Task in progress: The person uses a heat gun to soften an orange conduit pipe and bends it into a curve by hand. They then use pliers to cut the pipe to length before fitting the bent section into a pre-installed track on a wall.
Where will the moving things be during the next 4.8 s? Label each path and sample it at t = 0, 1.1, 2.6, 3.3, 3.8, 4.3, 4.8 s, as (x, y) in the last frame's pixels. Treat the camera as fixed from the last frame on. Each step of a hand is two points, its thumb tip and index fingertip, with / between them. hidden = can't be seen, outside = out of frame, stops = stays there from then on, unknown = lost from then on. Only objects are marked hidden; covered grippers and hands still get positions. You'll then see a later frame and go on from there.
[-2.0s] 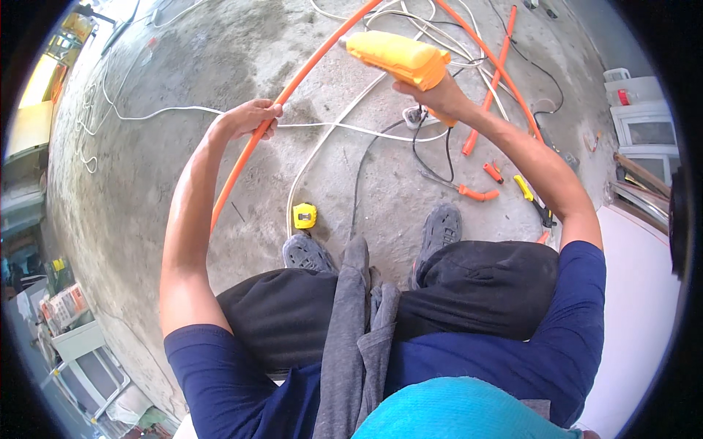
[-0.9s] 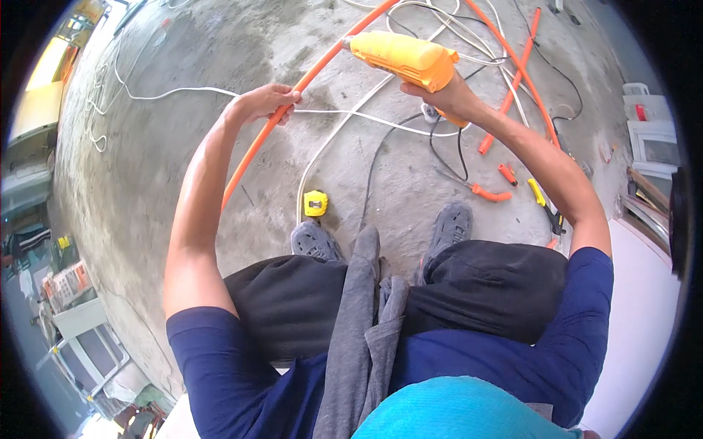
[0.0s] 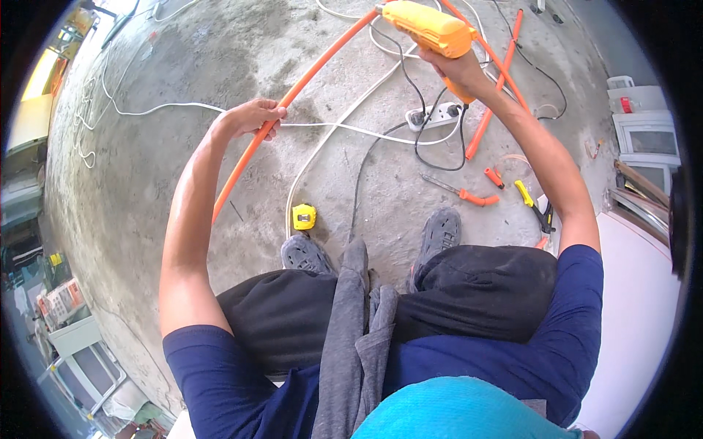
long orange conduit pipe: (286, 101) (284, 101) (281, 102) (281, 102) (280, 95) (262, 106) (269, 110)
yellow-orange heat gun: (434, 31) (392, 72) (385, 78) (448, 24) (413, 55) (380, 82) (391, 48)
left hand: (289, 107)/(282, 119) (285, 106)/(281, 119) (284, 110)/(275, 119) (282, 106)/(281, 121) (279, 97)/(277, 115) (264, 106)/(259, 125) (270, 115)/(263, 128)
right hand: (419, 52)/(427, 50) (388, 96)/(391, 72) (383, 101)/(383, 78) (434, 43)/(443, 45) (406, 78)/(410, 64) (379, 107)/(380, 86) (383, 76)/(389, 59)

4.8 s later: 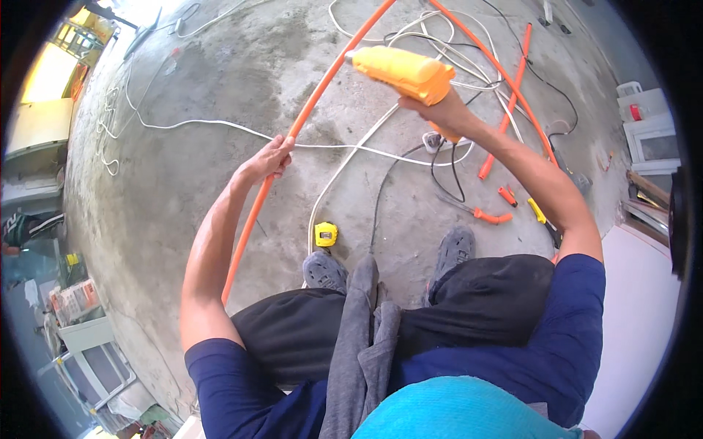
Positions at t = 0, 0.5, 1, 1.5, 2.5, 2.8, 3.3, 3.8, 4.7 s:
long orange conduit pipe: (294, 131) (294, 140) (300, 145) (302, 148) (307, 153) (306, 152) (306, 153) (308, 155) (303, 154)
yellow-orange heat gun: (409, 74) (420, 89) (419, 71) (395, 128) (449, 51) (420, 95) (436, 77) (455, 56) (392, 140)
left hand: (295, 135)/(288, 148) (294, 146)/(291, 161) (299, 149)/(300, 165) (300, 151)/(303, 167) (303, 156)/(306, 172) (302, 155)/(307, 170) (303, 157)/(304, 169) (302, 157)/(309, 173) (300, 161)/(303, 168)
right hand: (402, 101)/(407, 84) (412, 113)/(418, 90) (409, 95)/(417, 76) (399, 151)/(399, 125) (437, 72)/(442, 65) (419, 118)/(422, 99) (430, 102)/(432, 86) (441, 78)/(446, 69) (407, 161)/(401, 138)

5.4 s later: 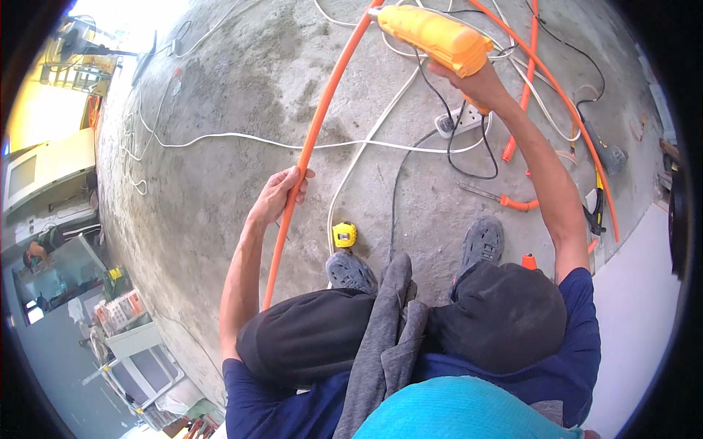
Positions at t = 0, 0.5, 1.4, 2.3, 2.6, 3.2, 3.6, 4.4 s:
long orange conduit pipe: (304, 160) (304, 157) (291, 148) (201, 66) outside hidden hidden (484, 90)
yellow-orange heat gun: (439, 40) (409, 87) (425, 52) outside hidden hidden (611, 163) (338, 253)
left hand: (296, 164)/(311, 173) (299, 161)/(307, 170) (284, 150)/(295, 166) (180, 64)/(189, 105) outside unknown
right hand: (430, 68)/(435, 50) (412, 111)/(411, 84) (422, 75)/(427, 57) outside/(531, 4) unknown

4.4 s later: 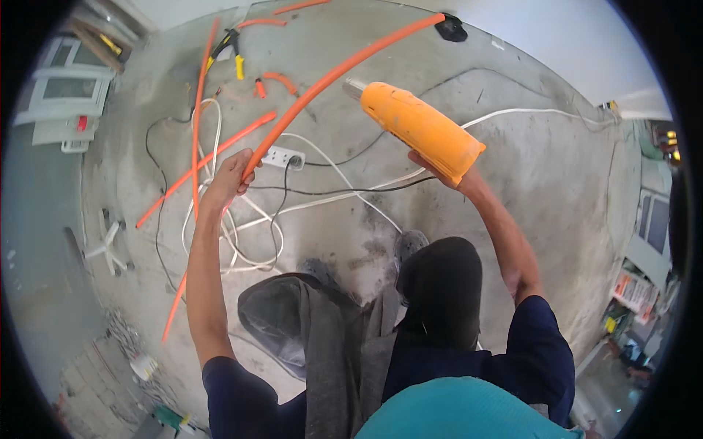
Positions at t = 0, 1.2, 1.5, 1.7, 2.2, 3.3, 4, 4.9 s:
long orange conduit pipe: (256, 158) (300, 131) (302, 128) stops
yellow-orange heat gun: (423, 131) (478, 131) (456, 136) (447, 140) (455, 133) (455, 131) (459, 129) (437, 134)
left hand: (250, 146)/(259, 166) (299, 129)/(292, 145) (298, 129)/(291, 144) (297, 127)/(290, 142) (295, 126)/(290, 144) (297, 131)/(295, 136) (293, 125)/(293, 139) (299, 131)/(290, 136)
right hand: (413, 151)/(417, 136) (452, 140)/(455, 146) (435, 151)/(440, 143) (428, 153)/(434, 149) (433, 149)/(440, 141) (430, 144)/(434, 143) (435, 145)/(438, 142) (419, 153)/(424, 144)

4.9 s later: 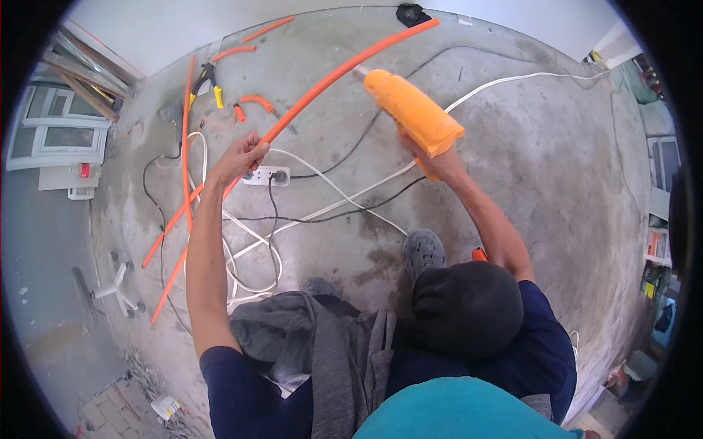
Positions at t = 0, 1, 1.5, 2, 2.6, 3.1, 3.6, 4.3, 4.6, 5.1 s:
long orange conduit pipe: (270, 136) (249, 131) (267, 135) (282, 179) (282, 243) (286, 249) (287, 255) stops
yellow-orange heat gun: (414, 112) (370, 101) (360, 113) (354, 127) stops
left hand: (272, 141)/(264, 149) (243, 132)/(247, 151) (258, 136)/(261, 156) (274, 177)/(275, 199) (278, 245)/(281, 261) (281, 252)/(284, 267) (282, 258)/(286, 273) stops
right hand: (400, 137)/(405, 127) (373, 119)/(372, 116) (358, 140)/(367, 117) (427, 75)/(427, 64) (411, 147)/(402, 137) (411, 169)/(403, 160) (409, 184)/(402, 175) (405, 196)/(401, 187) (397, 198)/(394, 188) (399, 198)/(395, 188)

